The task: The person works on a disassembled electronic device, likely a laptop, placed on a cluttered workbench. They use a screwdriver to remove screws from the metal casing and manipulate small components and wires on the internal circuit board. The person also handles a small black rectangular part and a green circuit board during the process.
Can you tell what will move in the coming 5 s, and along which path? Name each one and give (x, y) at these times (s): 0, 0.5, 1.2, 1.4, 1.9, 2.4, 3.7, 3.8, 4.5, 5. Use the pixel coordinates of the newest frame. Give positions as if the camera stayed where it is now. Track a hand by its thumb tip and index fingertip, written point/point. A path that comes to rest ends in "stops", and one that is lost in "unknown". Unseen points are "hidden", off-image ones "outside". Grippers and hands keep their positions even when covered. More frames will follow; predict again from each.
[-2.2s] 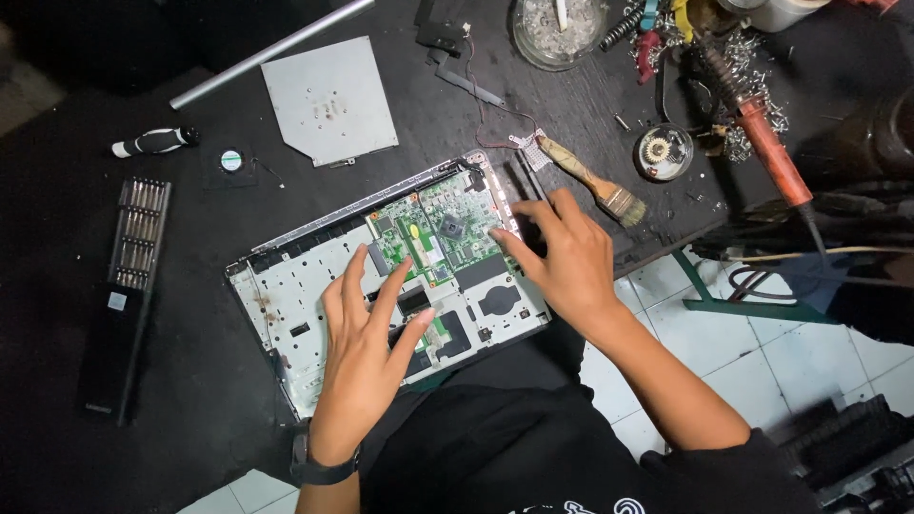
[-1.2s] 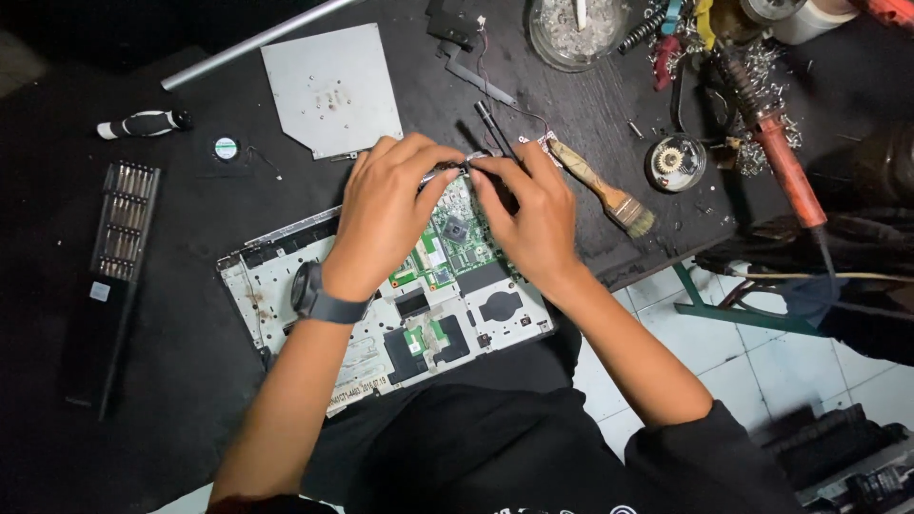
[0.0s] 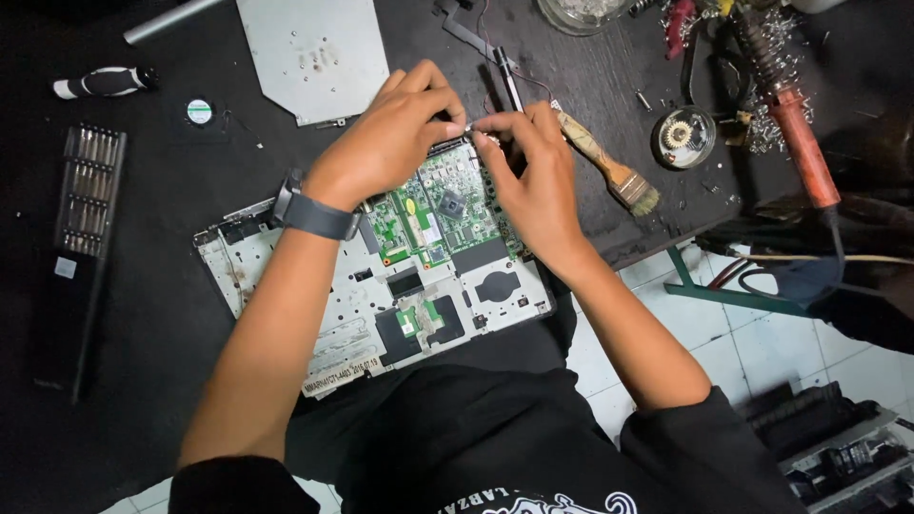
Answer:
black precision screwdriver: (514, 93) (500, 101) (487, 121) (496, 112) (500, 102) (491, 117) (496, 105) (501, 102) (484, 106) (486, 113)
left hand: (457, 119)/(451, 135) (454, 126)/(452, 130) (458, 127)/(455, 139) (460, 128)/(458, 133) (452, 131)/(454, 134) (449, 134)/(456, 136) (430, 167)/(452, 128) (433, 170)/(450, 132) (441, 176)/(449, 138) (422, 167)/(456, 133)
right hand: (481, 137)/(478, 127) (481, 147)/(478, 137) (490, 156)/(474, 138) (481, 150)/(475, 134) (476, 146)/(473, 135) (477, 155)/(471, 138) (478, 147)/(474, 131) stops

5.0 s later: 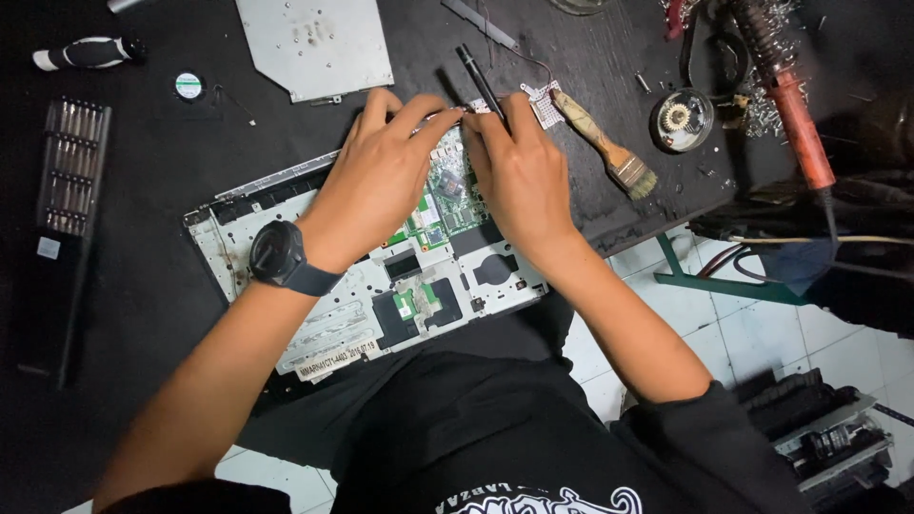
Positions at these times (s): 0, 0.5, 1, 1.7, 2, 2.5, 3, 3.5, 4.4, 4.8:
black precision screwdriver: (486, 90) (475, 120) (569, 89) (532, 56) (533, 57) (518, 73) (529, 76) (531, 66) stops
left hand: (420, 145)/(455, 110) (409, 155)/(449, 120) (414, 174)/(463, 106) (399, 173)/(463, 117) (402, 168)/(465, 117) (414, 163)/(460, 121) (406, 176)/(460, 117) (406, 174)/(460, 117) (418, 173)/(462, 114) (409, 179)/(461, 116)
right hand: (471, 127)/(479, 120) (498, 152)/(476, 134) (550, 108)/(559, 42) (501, 74)/(589, 5) (501, 76)/(588, 7) (487, 92)/(554, 40) (497, 84)/(575, 49) (497, 82)/(576, 25) (498, 76)/(580, 15) (498, 77)/(578, 16)

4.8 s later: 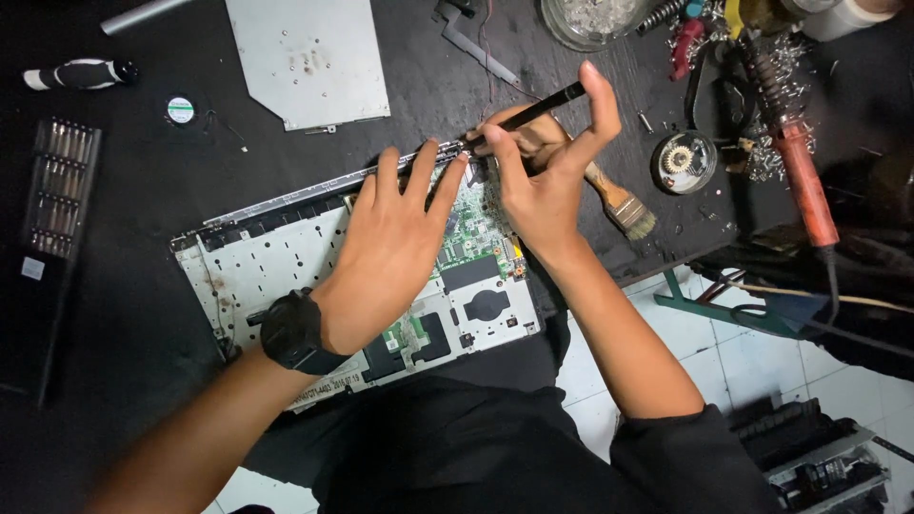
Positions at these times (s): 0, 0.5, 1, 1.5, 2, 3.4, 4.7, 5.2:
black precision screwdriver: (530, 113) (532, 109) (537, 111) (539, 106) (509, 130) (530, 122) (551, 115) (559, 113)
left hand: (401, 216)/(457, 156) (408, 211)/(457, 153) (411, 207)/(459, 154) (410, 214)/(456, 155) (422, 209)/(453, 157) (410, 218)/(464, 160) (422, 196)/(442, 139) (415, 179)/(465, 133)
right hand: (494, 125)/(576, 76) (497, 122)/(586, 72) (500, 121)/(588, 75) (498, 119)/(592, 66) (476, 135)/(539, 114) (498, 128)/(583, 86) (520, 112)/(626, 85) (528, 112)/(630, 81)

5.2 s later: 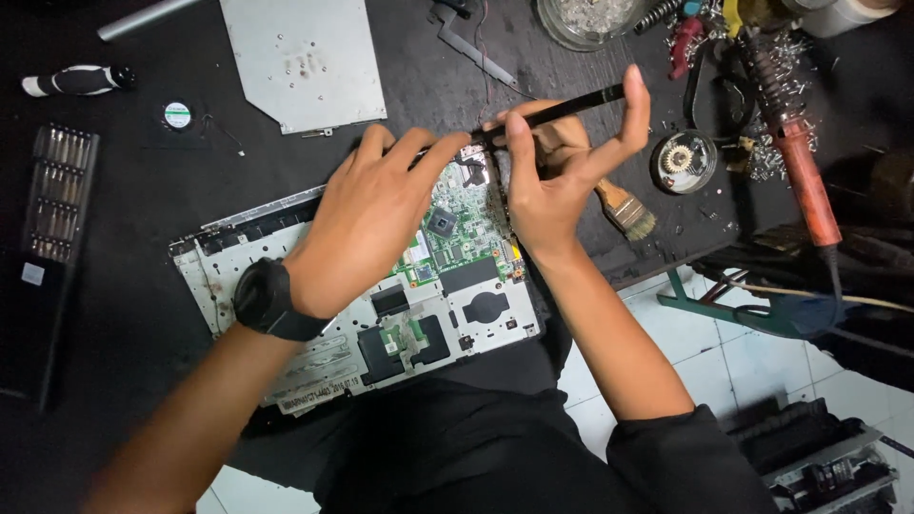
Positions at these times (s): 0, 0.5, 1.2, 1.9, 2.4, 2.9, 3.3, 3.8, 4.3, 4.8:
black precision screwdriver: (554, 113) (573, 116) (508, 109) (515, 127) (514, 125) (517, 122) (518, 121) (518, 120) (517, 120) (527, 115)
left hand: (412, 181)/(461, 134) (455, 158)/(453, 150) (445, 144)/(442, 157) (451, 175)/(447, 180) (451, 156)/(456, 154) (447, 166)/(451, 162) (452, 166)/(450, 163) (456, 165)/(454, 163) (454, 159)/(455, 140) (459, 151)/(456, 150)
right hand: (523, 112)/(625, 80) (546, 111)/(659, 80) (458, 165)/(470, 153) (467, 168)/(470, 167) (467, 171)/(469, 166) (471, 168)/(471, 166) (473, 162)/(472, 162) (476, 161)/(471, 160) (483, 160)/(473, 163) (486, 156)/(478, 158)

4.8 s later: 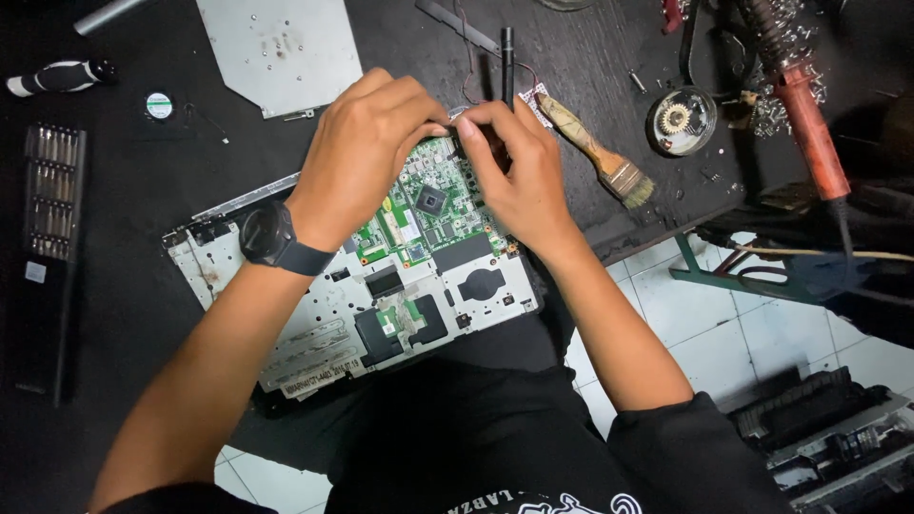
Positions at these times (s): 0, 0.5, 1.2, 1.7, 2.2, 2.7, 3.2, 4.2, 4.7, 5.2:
black precision screwdriver: (507, 80) (527, 79) (564, 91) (557, 94) (553, 91) (582, 159) (460, 396) (417, 170) (340, 147) (329, 169)
left hand: (441, 124)/(438, 123) (417, 155)/(440, 115) (466, 244)/(451, 165) (216, 73)/(226, 73) (253, 12)/(248, 18) (279, 229)/(311, 227) (353, 364)/(378, 349) (320, 312)/(333, 272) (408, 298)/(380, 247) (409, 296)/(384, 254)
right hand: (467, 126)/(460, 129) (475, 120)/(466, 117) (533, 113)/(519, 60) (518, 102)/(637, 42) (516, 105)/(629, 38) (548, 139)/(737, 149) (404, 390)/(448, 355) (378, 169)/(481, 138) (329, 169)/(346, 101) (319, 189)/(321, 132)

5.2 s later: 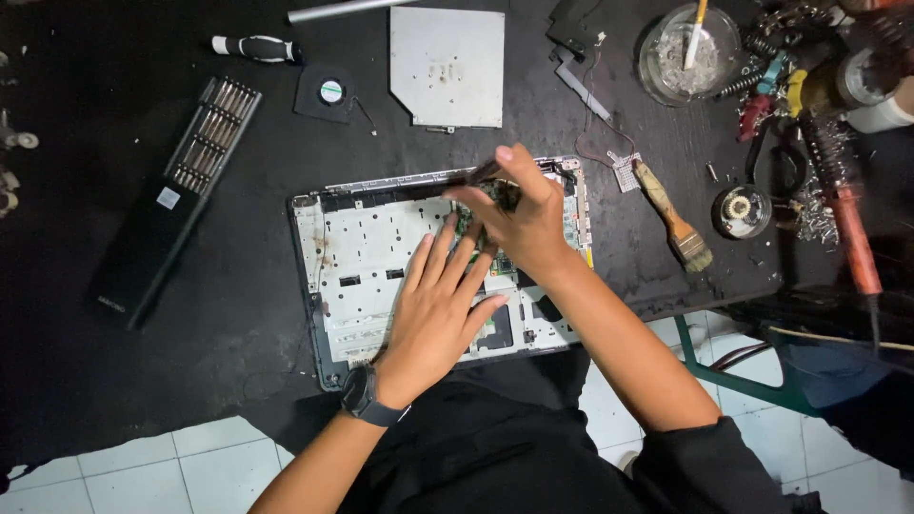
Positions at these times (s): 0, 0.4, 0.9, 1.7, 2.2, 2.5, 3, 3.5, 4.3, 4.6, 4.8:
black precision screwdriver: (481, 173) (480, 174) (457, 189) (456, 194) (465, 188) (460, 194) (471, 167) (675, 206) (703, 228) (803, 351) (799, 346)
left hand: (507, 297)/(490, 256) (507, 297)/(492, 261) (504, 297)/(491, 256) (507, 298)/(495, 252) (507, 295)/(497, 250) (504, 297)/(496, 250) (510, 295)/(499, 248) (473, 80)/(477, 80) (517, 57)/(517, 69) (608, 274)/(627, 277) (595, 295)/(604, 307)
right hand: (455, 189)/(501, 141) (456, 188)/(496, 141) (439, 201)/(450, 170) (473, 189)/(448, 176) (475, 194)/(462, 159) (480, 195)/(461, 167) (460, 184)/(470, 134) (636, 207)/(733, 183) (655, 218)/(790, 215) (735, 347)/(716, 312) (732, 343)/(737, 308)

